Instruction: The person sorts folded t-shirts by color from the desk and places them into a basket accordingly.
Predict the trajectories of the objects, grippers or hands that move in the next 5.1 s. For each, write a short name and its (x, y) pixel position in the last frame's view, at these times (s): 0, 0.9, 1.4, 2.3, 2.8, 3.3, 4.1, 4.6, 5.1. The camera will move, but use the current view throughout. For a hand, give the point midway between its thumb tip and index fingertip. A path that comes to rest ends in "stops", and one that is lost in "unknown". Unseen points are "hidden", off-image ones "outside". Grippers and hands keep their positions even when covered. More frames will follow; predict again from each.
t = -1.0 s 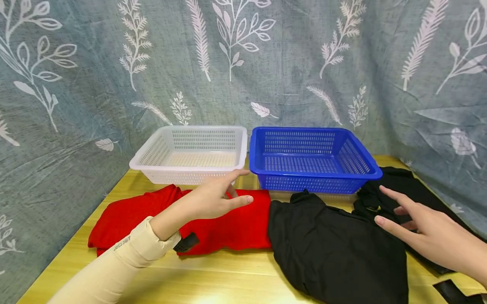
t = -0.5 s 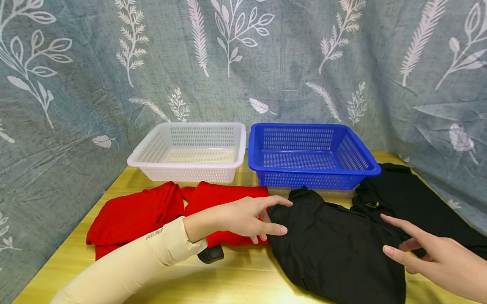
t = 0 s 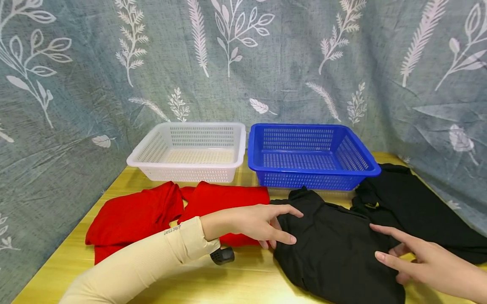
folded black t-shirt: (338, 246) (338, 246) (337, 244) (340, 247) (340, 246) (338, 238) (333, 195) (326, 164) (317, 141)
left hand: (303, 226) (302, 233) (309, 236) (311, 238) (309, 230) (304, 215) (299, 179) (294, 149) (291, 130)
right hand: (375, 232) (381, 241) (369, 240) (364, 244) (367, 238) (368, 224) (368, 181) (358, 148) (344, 128)

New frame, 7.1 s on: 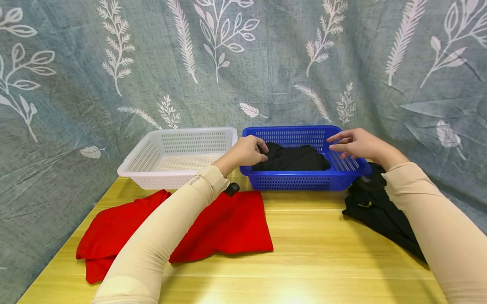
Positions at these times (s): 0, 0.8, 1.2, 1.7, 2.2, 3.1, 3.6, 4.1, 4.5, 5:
folded black t-shirt with yellow tag: (387, 211) (387, 211) (387, 211) (387, 211) (408, 211) (405, 237) (382, 242) (359, 240) (347, 240) (346, 238)
left hand: (272, 156) (297, 171) (319, 193) (339, 219) (360, 233) (354, 233) (340, 224) (323, 214) (314, 209) (297, 211)
right hand: (331, 144) (357, 145) (380, 151) (397, 172) (400, 184) (392, 200) (387, 213) (367, 223) (356, 230) (381, 217)

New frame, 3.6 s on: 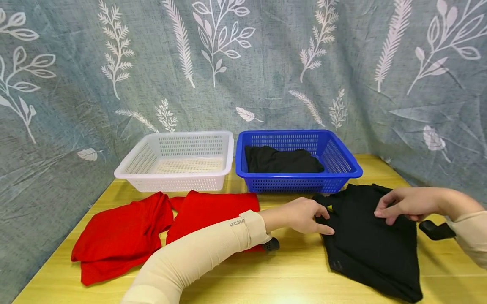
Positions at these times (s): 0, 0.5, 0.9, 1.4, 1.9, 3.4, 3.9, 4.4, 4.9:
folded black t-shirt with yellow tag: (371, 237) (351, 237) (339, 237) (339, 237) (339, 237) (338, 237) (337, 237) (339, 238) (344, 239)
left hand: (333, 224) (316, 214) (308, 209) (292, 211) (289, 234) (306, 235) (306, 235) (306, 235) (308, 232)
right hand: (377, 213) (358, 222) (348, 229) (372, 216) (388, 219) (363, 225) (362, 227) (364, 233) (371, 232)

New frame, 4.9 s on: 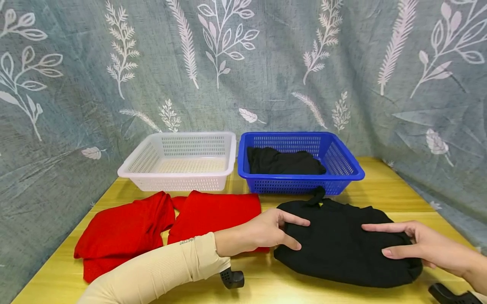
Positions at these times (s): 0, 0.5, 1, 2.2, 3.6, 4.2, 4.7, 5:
folded black t-shirt with yellow tag: (345, 241) (351, 234) (353, 218) (320, 164) (296, 153) (295, 158) stops
left hand: (310, 233) (310, 225) (308, 208) (282, 158) (272, 152) (267, 157) (271, 163) (273, 167)
right hand: (373, 234) (383, 224) (392, 208) (354, 155) (322, 149) (329, 152) (324, 150) (318, 153)

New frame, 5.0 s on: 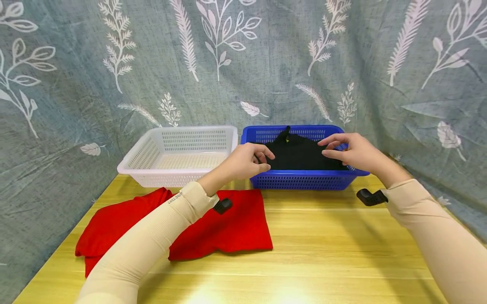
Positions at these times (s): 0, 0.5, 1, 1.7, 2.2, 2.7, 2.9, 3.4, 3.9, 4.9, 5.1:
left hand: (276, 164) (266, 173) (242, 187) (212, 210) (202, 227) (202, 230) (202, 230) (204, 235) (196, 228) (208, 222) (212, 220)
right hand: (323, 149) (309, 159) (296, 172) (276, 196) (264, 217) (263, 224) (263, 225) (266, 227) (267, 221) (251, 225) (250, 224)

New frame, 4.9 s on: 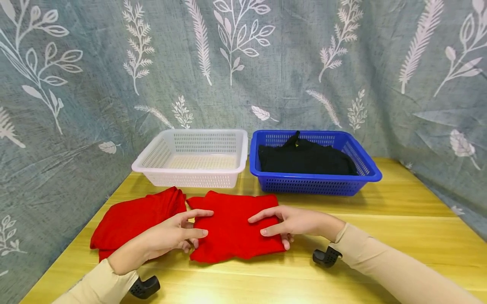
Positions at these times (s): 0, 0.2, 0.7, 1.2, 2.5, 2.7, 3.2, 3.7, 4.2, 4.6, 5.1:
folded red t-shirt: (235, 226) (237, 226) (238, 227) (240, 228) (224, 192) (220, 185) (210, 161) (203, 149) (200, 146) (197, 145) (195, 151)
left hand: (218, 221) (223, 220) (223, 221) (221, 222) (201, 190) (198, 183) (191, 160) (188, 147) (186, 143) (183, 144) (178, 149)
right hand: (261, 226) (260, 225) (262, 224) (264, 224) (254, 191) (250, 184) (238, 162) (231, 150) (226, 146) stops

